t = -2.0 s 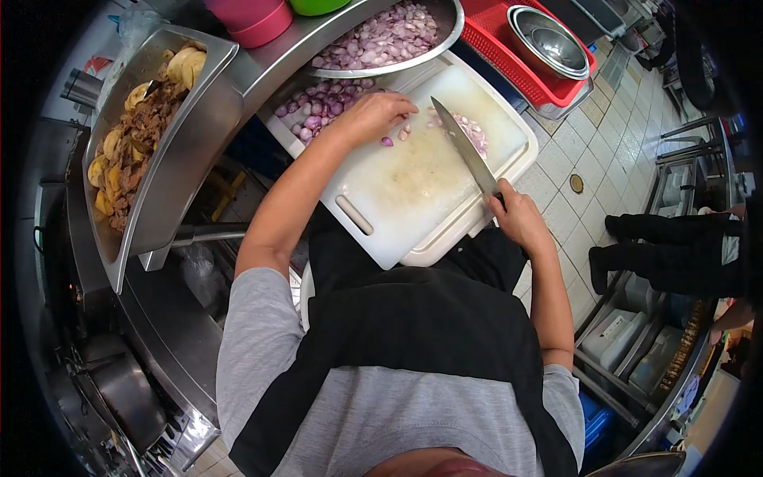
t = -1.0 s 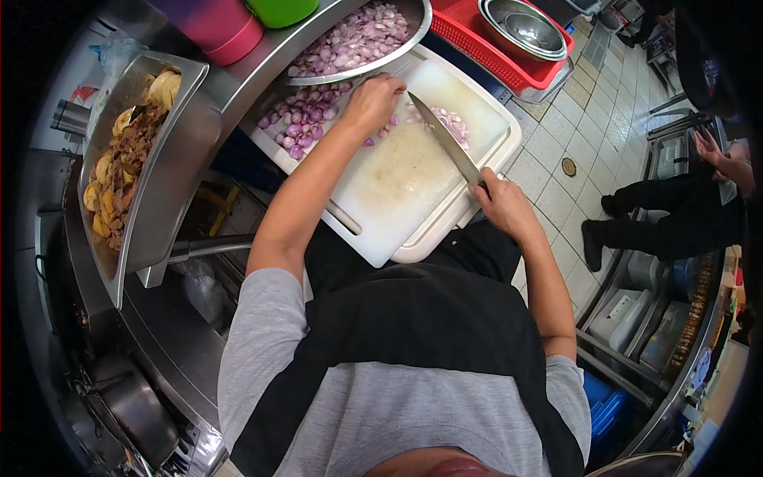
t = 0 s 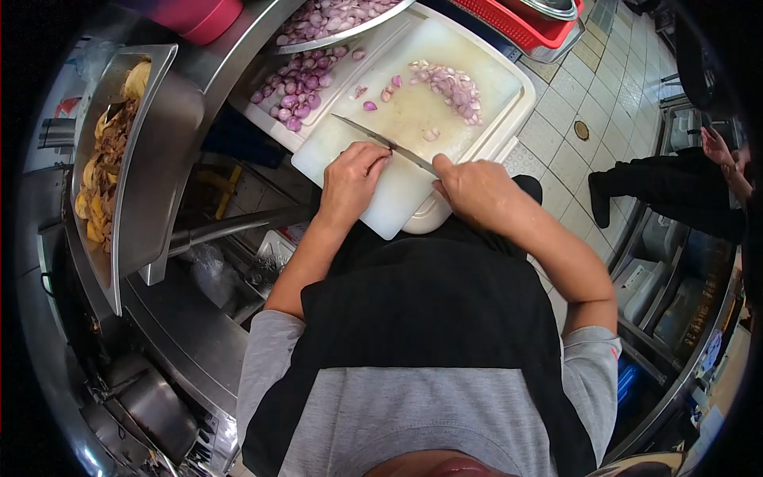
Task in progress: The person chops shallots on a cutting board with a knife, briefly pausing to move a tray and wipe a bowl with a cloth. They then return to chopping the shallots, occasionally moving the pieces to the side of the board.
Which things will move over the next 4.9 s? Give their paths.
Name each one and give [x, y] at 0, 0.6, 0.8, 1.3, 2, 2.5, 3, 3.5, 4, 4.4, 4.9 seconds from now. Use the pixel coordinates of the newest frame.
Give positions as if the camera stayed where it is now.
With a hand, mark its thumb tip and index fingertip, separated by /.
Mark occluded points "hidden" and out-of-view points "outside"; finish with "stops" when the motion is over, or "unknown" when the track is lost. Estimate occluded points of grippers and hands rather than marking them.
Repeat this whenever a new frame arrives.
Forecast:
kitchen knife: [399, 149] [391, 148] [387, 146] [388, 151] [384, 150] [383, 148] [391, 150] [388, 151] [392, 157] [383, 151] [432, 147]
purple shallot piece: [370, 106] [370, 106] [370, 106] [370, 106] [370, 106] [370, 106] [370, 106] [370, 106] [370, 106] [370, 106] [333, 117]
left hand: [385, 161]/[387, 152] [385, 161]/[386, 154] [384, 162]/[383, 155] [384, 163]/[382, 157] [382, 165]/[381, 161] [380, 163]/[379, 158] [381, 163]/[383, 157] [380, 166]/[382, 160] [380, 165]/[380, 161] [357, 134]/[359, 127] [337, 121]/[334, 115]
right hand: [438, 186]/[451, 174] [431, 188]/[446, 177] [428, 184]/[441, 173] [426, 193]/[441, 182] [416, 190]/[432, 180] [422, 184]/[435, 173] [427, 190]/[442, 180] [423, 190]/[438, 178] [426, 197]/[441, 184] [421, 195]/[436, 182] [472, 188]/[481, 177]

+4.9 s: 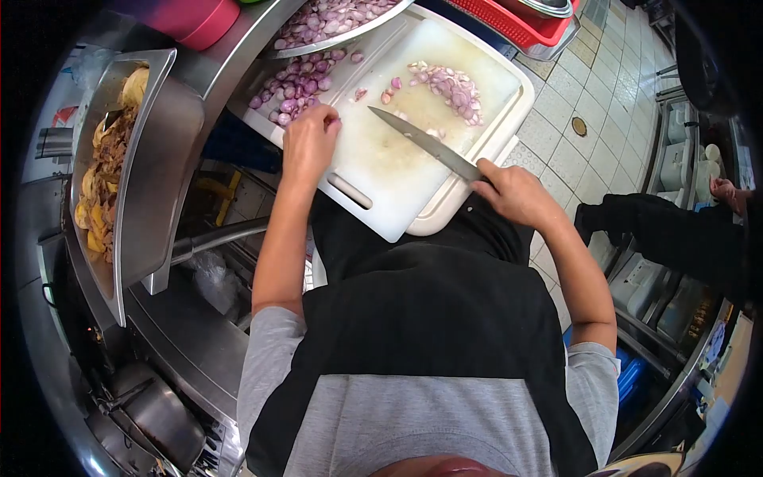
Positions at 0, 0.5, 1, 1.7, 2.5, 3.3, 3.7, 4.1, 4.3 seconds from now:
kitchen knife: [434, 148] [402, 148] [391, 144] [389, 145] [393, 150] [385, 146] [384, 148] [382, 165] [419, 149]
purple shallot piece: [334, 120] [395, 151] [393, 149] [391, 151] [388, 150] [388, 151] [386, 154] hidden hidden
left hand: [338, 124]/[334, 119] [385, 163]/[392, 152] [385, 161]/[390, 153] [385, 161]/[389, 155] [386, 162]/[388, 157] [385, 162]/[385, 158] [383, 162]/[384, 158] [354, 99]/[357, 90] [348, 90]/[351, 78]
right hand: [475, 188]/[483, 177] [438, 187]/[452, 176] [431, 185]/[444, 175] [427, 183]/[440, 172] [430, 190]/[443, 178] [419, 187]/[434, 177] [421, 190]/[434, 179] [429, 200]/[443, 188] [458, 190]/[470, 180]

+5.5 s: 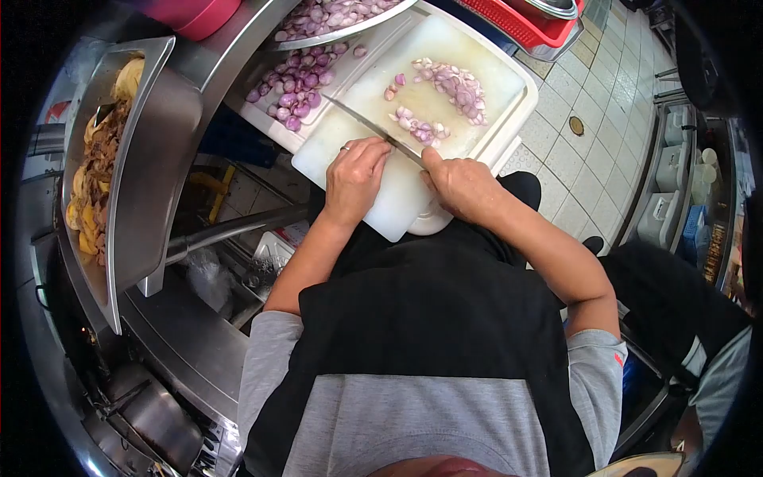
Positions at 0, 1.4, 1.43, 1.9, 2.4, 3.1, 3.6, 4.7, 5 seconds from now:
kitchen knife: [386, 136] [396, 139] [396, 140] [389, 139] [390, 138] [405, 133] [405, 152] [396, 132] [391, 130]
small shallot piece: [390, 95] [390, 95] [390, 95] [390, 95] [390, 95] [390, 95] [390, 95] [391, 144] [394, 141]
left hand: [385, 155]/[386, 148] [390, 152]/[389, 144] [390, 152]/[389, 145] [385, 155]/[389, 150] [385, 157]/[386, 151] [386, 152]/[386, 145] [372, 128]/[374, 115] [387, 152]/[388, 145] [389, 152]/[393, 144]
right hand: [424, 176]/[437, 166] [431, 178]/[445, 167] [431, 179]/[445, 168] [426, 182]/[439, 171] [427, 178]/[440, 164] [442, 176]/[457, 166] [446, 193]/[458, 181] [434, 171]/[447, 160] [438, 170]/[443, 162]

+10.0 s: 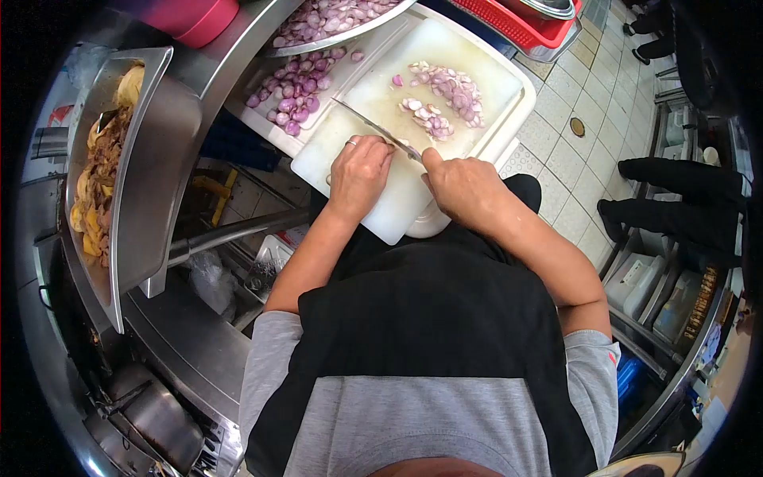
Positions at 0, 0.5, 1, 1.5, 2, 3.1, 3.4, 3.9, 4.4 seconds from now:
kitchen knife: [390, 138] [382, 133] [389, 140] [394, 170] [436, 114] [398, 132] [393, 130] stops
small purple shallot piece: [397, 81] [397, 81] [397, 81] [404, 80] [401, 139] [401, 141] stops
left hand: [390, 153]/[390, 150] [390, 154]/[389, 151] [389, 155]/[387, 153] [395, 87]/[400, 82] [400, 144]/[396, 137] [392, 149]/[398, 142] stops
right hand: [433, 175]/[439, 168] [417, 173]/[430, 162] [425, 182]/[438, 171] [433, 205]/[440, 190] [466, 153]/[479, 145] [434, 170]/[444, 159] [432, 171]/[441, 159] [430, 178]/[441, 164] [425, 169]/[436, 159]

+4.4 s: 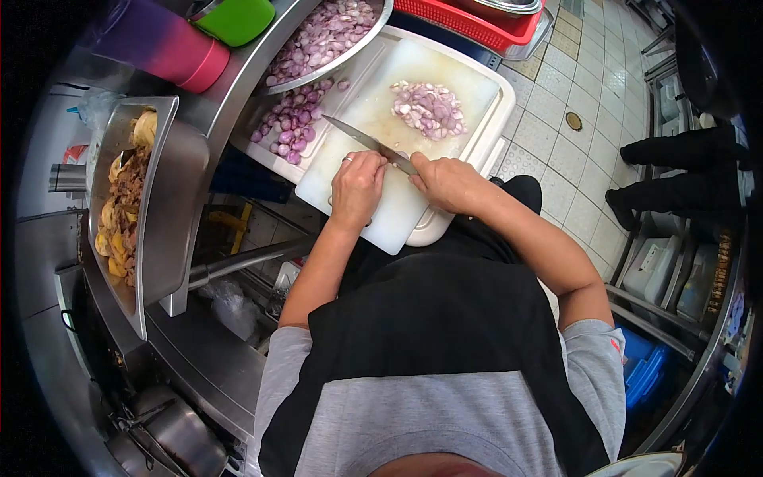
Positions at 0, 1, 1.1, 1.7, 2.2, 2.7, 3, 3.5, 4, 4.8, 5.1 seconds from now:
kitchen knife: [379, 148] [431, 106] [432, 97] [435, 80] [539, 136] [477, 145] [438, 177] [421, 174] [423, 180] [389, 160] [407, 171]
peeled shallot: [343, 85] [343, 85] [343, 85] [343, 85] [343, 85] [349, 80] [357, 100] [380, 164] stops
pile of sliced shallots: [428, 109] [446, 95] [447, 88] [474, 100] [426, 88] stops
left hand: [382, 167]/[382, 162] [404, 107]/[403, 105] [405, 97]/[404, 96] [466, 99]/[475, 88] [423, 79]/[427, 70] [348, 88]/[348, 88] [354, 109]/[358, 100] [382, 167]/[381, 157] [380, 168]/[378, 158] stops
right hand: [414, 180]/[424, 169] [466, 134]/[469, 124] [465, 123]/[468, 113] [493, 102]/[494, 92] [575, 193]/[589, 177] [510, 208]/[507, 191] [480, 214]/[478, 200] [462, 214]/[466, 198] [470, 222]/[484, 209] [428, 196]/[442, 185] [451, 213]/[466, 200]

